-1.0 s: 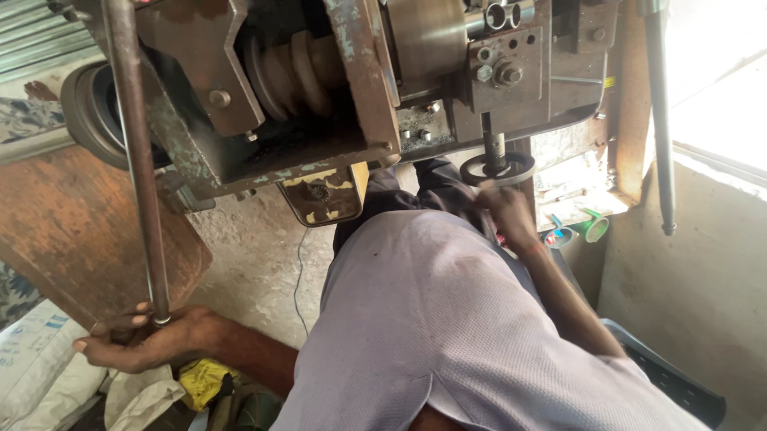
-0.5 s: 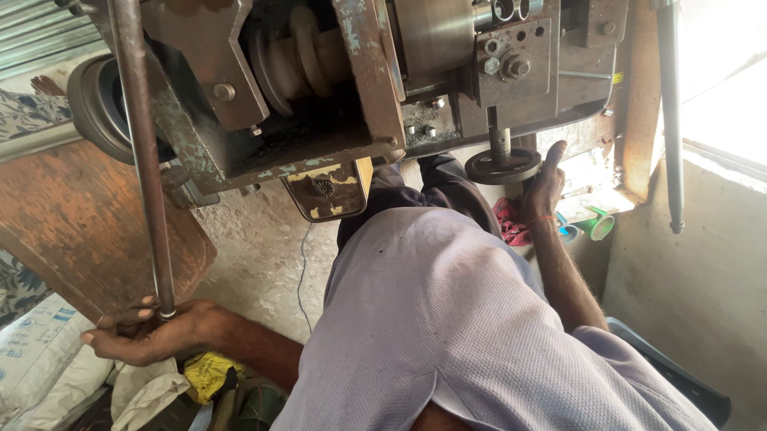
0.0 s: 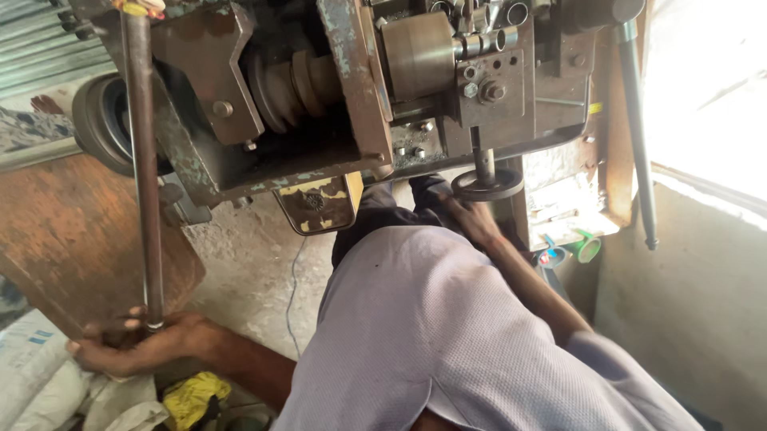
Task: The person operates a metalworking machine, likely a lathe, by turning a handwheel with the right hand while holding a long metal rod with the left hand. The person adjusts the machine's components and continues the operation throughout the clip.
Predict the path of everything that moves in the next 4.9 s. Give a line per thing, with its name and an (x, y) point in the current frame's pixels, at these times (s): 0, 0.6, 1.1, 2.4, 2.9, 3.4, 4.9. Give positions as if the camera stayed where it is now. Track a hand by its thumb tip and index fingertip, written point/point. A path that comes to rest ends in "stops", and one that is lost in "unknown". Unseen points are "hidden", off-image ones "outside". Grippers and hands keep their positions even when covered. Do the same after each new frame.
long steel lever rod: (145, 168) (179, 166) (175, 143) (206, 169) (215, 157) stops
round metal handwheel: (487, 184) (477, 206) (457, 170) (472, 194) stops
bunch of shiny metal rings: (483, 24) (483, 24) (483, 24) outside outside outside (469, 0)
left hand: (73, 349)/(92, 324) (116, 328)/(132, 309) (222, 276)/(201, 258) (262, 273)/(237, 247) (279, 271)/(253, 243) (281, 267)/(253, 242) (288, 275)/(262, 251)
right hand: (453, 192)/(454, 199) (482, 212)/(475, 208) (471, 186)/(468, 177) (486, 13)/outside outside outside outside

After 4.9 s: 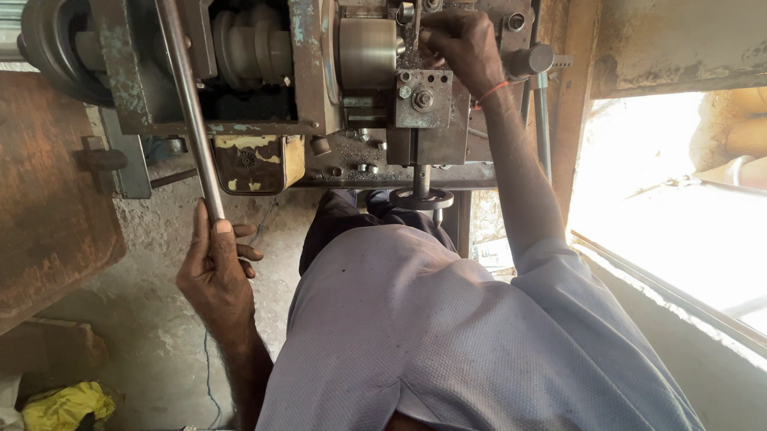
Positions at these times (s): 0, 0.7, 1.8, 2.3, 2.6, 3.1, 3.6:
long steel lever rod: (188, 96) (195, 94) (188, 101) (167, 98) (169, 94) (158, 75) (160, 72)
left hand: (224, 226)/(204, 200) (226, 226)/(206, 200) (222, 224)/(202, 200) (212, 225)/(192, 200) (210, 221)/(191, 196) (204, 218)/(184, 191) (200, 213)/(182, 188)
right hand: (431, 31)/(428, 20) (416, 33)/(405, 24) (416, 31)/(404, 23) unknown

